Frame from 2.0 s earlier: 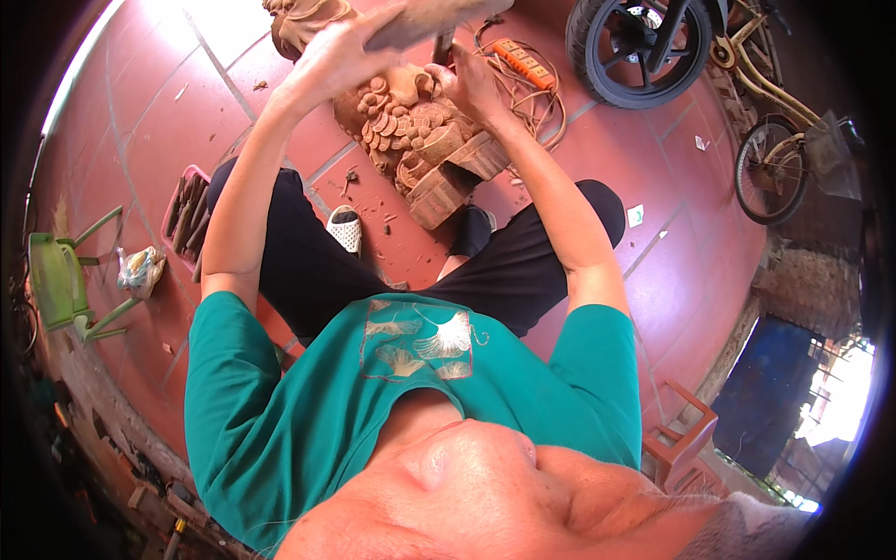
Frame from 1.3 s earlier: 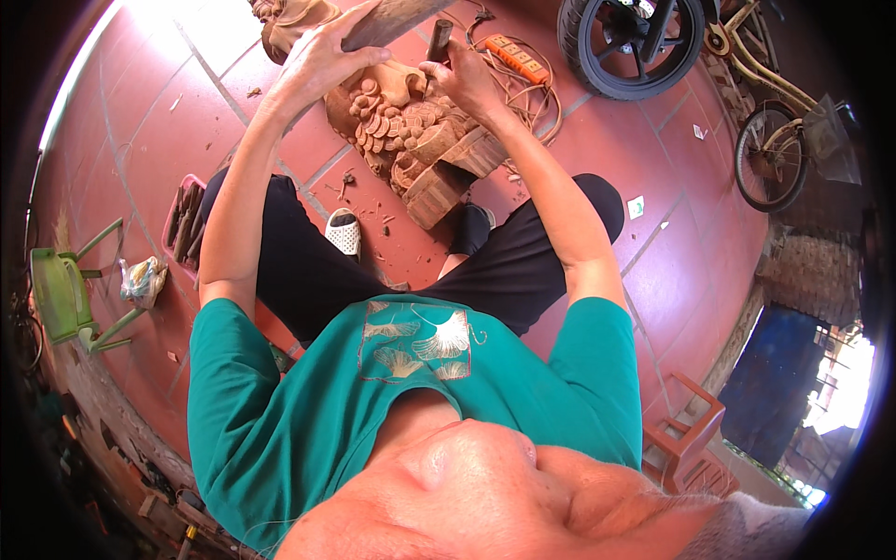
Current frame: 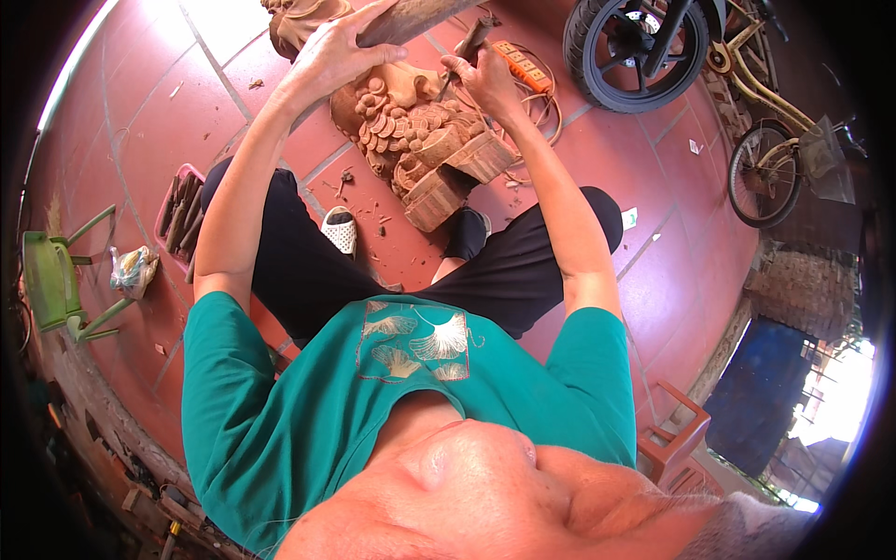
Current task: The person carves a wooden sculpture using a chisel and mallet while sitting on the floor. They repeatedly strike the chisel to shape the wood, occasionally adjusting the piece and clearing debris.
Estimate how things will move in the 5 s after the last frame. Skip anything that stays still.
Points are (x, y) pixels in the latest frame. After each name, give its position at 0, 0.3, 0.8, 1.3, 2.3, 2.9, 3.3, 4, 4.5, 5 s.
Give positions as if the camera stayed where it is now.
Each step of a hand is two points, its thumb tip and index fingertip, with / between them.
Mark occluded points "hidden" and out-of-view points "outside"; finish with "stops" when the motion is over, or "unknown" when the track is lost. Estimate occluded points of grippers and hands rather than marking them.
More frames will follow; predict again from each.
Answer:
long wooden mallet stick: (372, 34) (371, 33) (384, 39) (377, 38) (388, 41) (363, 25) (350, 46) (364, 23) (325, 42) (341, 58)
wooden-handled chisel: (468, 48) (462, 48) (459, 51) (449, 55) (462, 58) (482, 59) (510, 67) (554, 108) (529, 93) (515, 90)
left hand: (399, 56)/(387, 2) (400, 56)/(393, 1) (402, 63)/(400, 9) (398, 65)/(394, 8) (413, 63)/(409, 8) (393, 34)/outside outside outside (344, 8)/(346, 21) (363, 11)/(369, 27)
right hand: (444, 59)/(459, 58) (434, 62)/(452, 61) (429, 64)/(452, 58) (425, 68)/(447, 62) (438, 70)/(459, 64) (453, 65)/(463, 74) (487, 68)/(491, 72) (530, 97)/(555, 96) (505, 88)/(518, 85) (490, 90)/(505, 85)

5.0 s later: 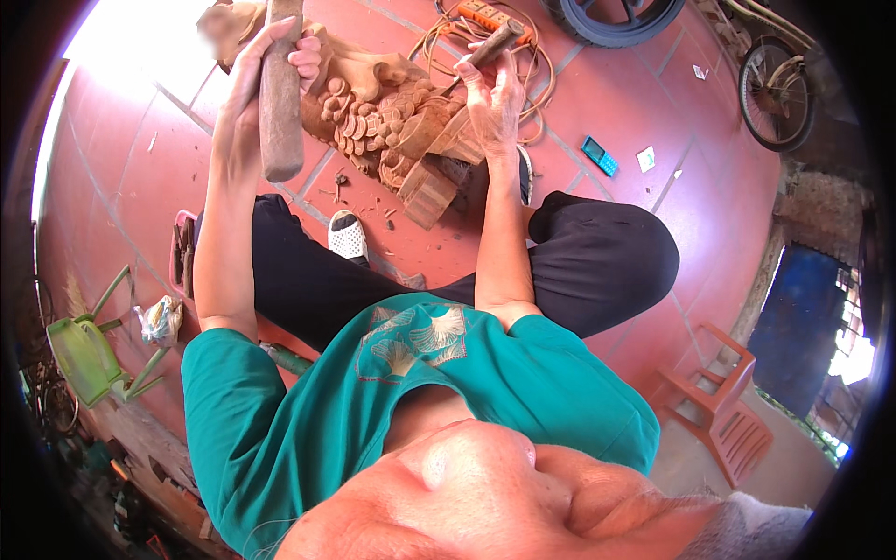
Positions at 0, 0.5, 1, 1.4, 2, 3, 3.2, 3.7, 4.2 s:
long wooden mallet stick: (281, 77) (292, 83) (322, 57) (346, 56) (375, 62) (357, 58) (357, 58) (352, 60) (347, 57)
wooden-handled chisel: (486, 52) (477, 57) (473, 59) (470, 58) (461, 60) (468, 58) (465, 58) (453, 56) (461, 54)
left hand: (286, 21)/(301, 34) (305, 27)/(323, 36) (369, 56)/(348, 25) (383, 71)/(352, 20) (385, 90)/(370, 34) (361, 84)/(344, 26) (360, 86)/(344, 26) (355, 92)/(339, 30) (345, 88)/(329, 26)
right hand: (456, 60)/(473, 50) (448, 67)/(468, 57) (441, 71)/(463, 63) (439, 75)/(457, 59) (439, 76)/(454, 61) (443, 72)/(457, 66) (438, 76)/(452, 68) (429, 76)/(444, 62) (434, 72)/(447, 62)

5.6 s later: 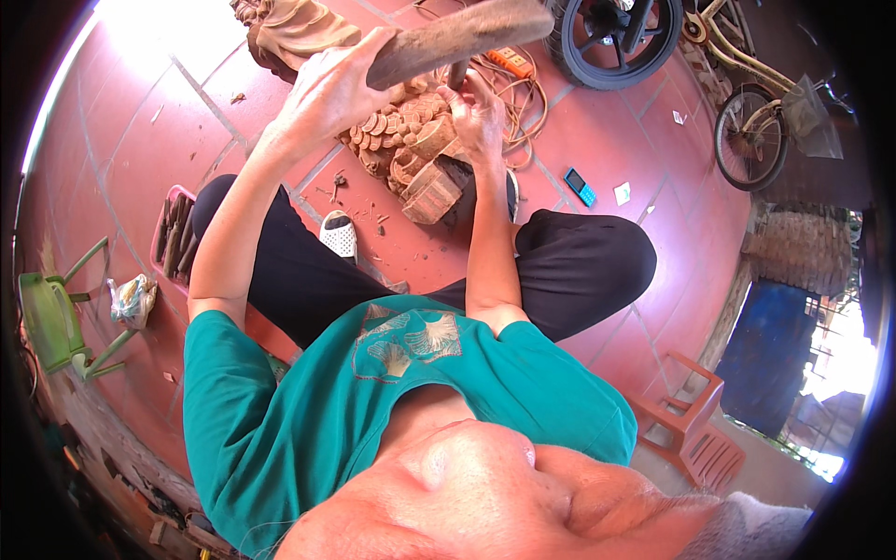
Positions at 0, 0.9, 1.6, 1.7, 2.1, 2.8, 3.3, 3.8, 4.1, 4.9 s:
long wooden mallet stick: (395, 62) (386, 59) (385, 55) (384, 55) (383, 58) (376, 39) (358, 18) (357, 40) (365, 39) (374, 51)
wooden-handled chisel: (458, 76) (479, 71) (460, 73) (457, 74) (462, 74) (418, 72) (416, 68) (449, 61) (430, 65) (481, 70)
left hand: (385, 89)/(392, 28) (377, 82)/(381, 28) (375, 82)/(381, 25) (376, 80)/(381, 22) (372, 79)/(381, 25) (356, 77)/(353, 19) (352, 59)/(342, 5) (336, 76)/(335, 21) (349, 77)/(347, 22) (378, 82)/(368, 21)
right hand: (436, 90)/(452, 77) (457, 80)/(466, 74) (440, 90)/(450, 79) (440, 90)/(448, 79) (443, 89)/(449, 78) (416, 94)/(423, 79) (416, 89)/(420, 81) (431, 79)/(446, 72) (421, 82)/(430, 72) (459, 82)/(465, 72)

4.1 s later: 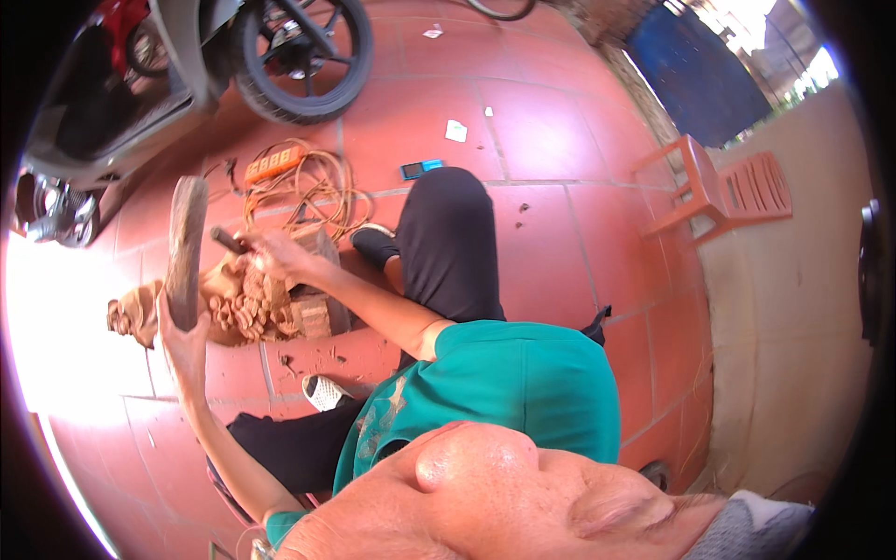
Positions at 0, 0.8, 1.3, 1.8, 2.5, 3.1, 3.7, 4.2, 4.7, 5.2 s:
long wooden mallet stick: (183, 280) (188, 289) (193, 288) (196, 288) (199, 290) (197, 289) (200, 289) (194, 289) (197, 283) (201, 285)
wooden-handled chisel: (232, 244) (251, 214) (248, 226) (244, 241) (248, 226) (268, 207) (256, 214) (247, 230) stops
left hand: (201, 310)/(165, 283) (209, 303)/(168, 277) (209, 302)/(171, 273) (216, 302)/(176, 269) (209, 310)/(178, 278) (211, 309)/(174, 275) (210, 307)/(177, 273) (207, 304)/(170, 271) (210, 302)/(172, 269) (216, 303)/(181, 271)
right hand: (240, 259)/(238, 246) (251, 237)/(247, 227) (250, 249)/(248, 238) (252, 257)/(244, 245) (253, 245)/(247, 236) (261, 219)/(259, 214) (256, 232)/(253, 224) (251, 250)/(247, 235) (250, 257)/(245, 240) (251, 250)/(249, 237)

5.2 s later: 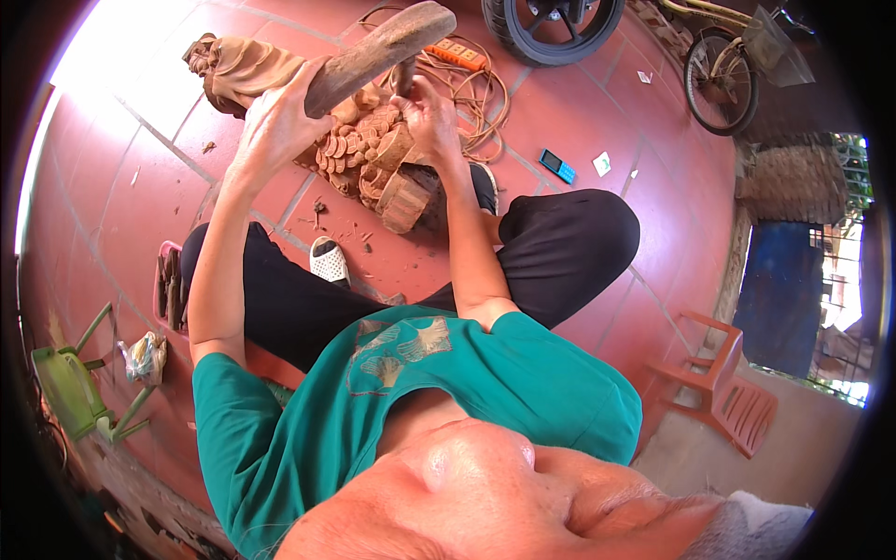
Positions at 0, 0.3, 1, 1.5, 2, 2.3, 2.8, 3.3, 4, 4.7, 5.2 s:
long wooden mallet stick: (330, 87) (323, 84) (325, 119) (309, 126) (306, 112) (306, 114) (317, 111) (338, 108) (362, 98) (356, 106) (335, 103)
wooden-handled chisel: (402, 81) (464, 71) (459, 72) (462, 73) (454, 76) (439, 78) (431, 79) (426, 82) (406, 85) (448, 84) (434, 80)
left hand: (329, 114)/(323, 58) (345, 114)/(325, 58) (334, 103)/(344, 101) (320, 99)/(318, 109) (329, 91)/(319, 84) (333, 94)/(321, 83) (348, 98)/(332, 87) (368, 111)/(351, 97) (382, 127)/(363, 52) (381, 113)/(361, 63) (371, 102)/(349, 53)
right hand: (393, 99)/(401, 88) (441, 79)/(444, 73) (439, 80)/(444, 70) (437, 81)/(446, 70) (431, 84)/(440, 75) (415, 93)/(429, 92) (408, 96)/(426, 89) (407, 101)/(420, 92) (394, 99)/(407, 89) (426, 93)/(434, 88) (413, 96)/(423, 88)

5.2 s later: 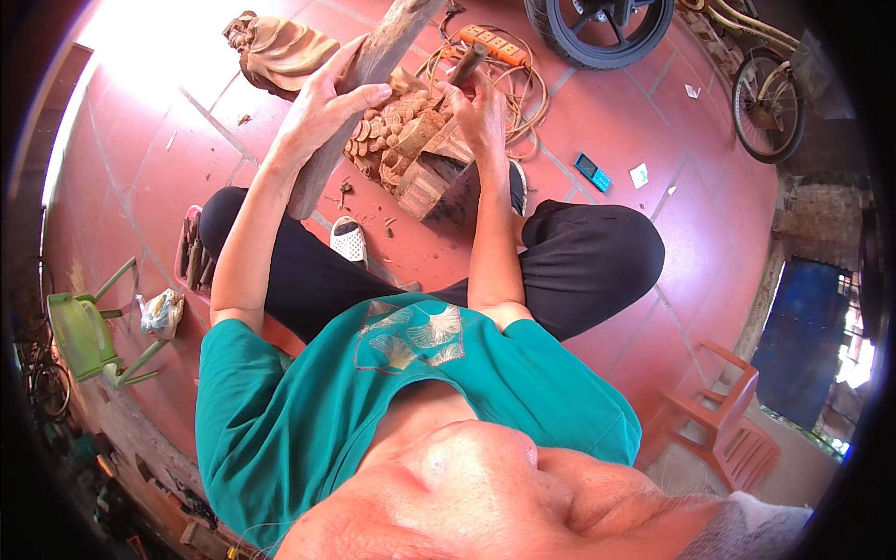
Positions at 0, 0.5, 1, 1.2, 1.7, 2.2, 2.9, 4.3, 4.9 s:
long wooden mallet stick: (356, 87) (355, 80) (365, 86) (375, 90) (359, 80) (367, 88) (352, 82) (342, 80) (353, 84)
wooden-handled chisel: (463, 70) (440, 72) (440, 76) (450, 75) (445, 68) (437, 78) (484, 70) (434, 72) (487, 64)
left hand: (390, 88)/(374, 38) (398, 93)/(371, 15) (401, 105)/(383, 26) (400, 118)/(389, 45) (392, 104)/(367, 32) (391, 108)/(375, 39) (383, 104)/(361, 34) (385, 100)/(363, 21) (382, 105)/(365, 38)
right hand: (441, 85)/(452, 78) (424, 91)/(439, 82) (426, 91)/(438, 82) (432, 87)/(441, 80) (427, 88)/(439, 80) (421, 91)/(433, 80) (460, 75)/(467, 70) (421, 95)/(429, 82) (461, 74)/(469, 67)

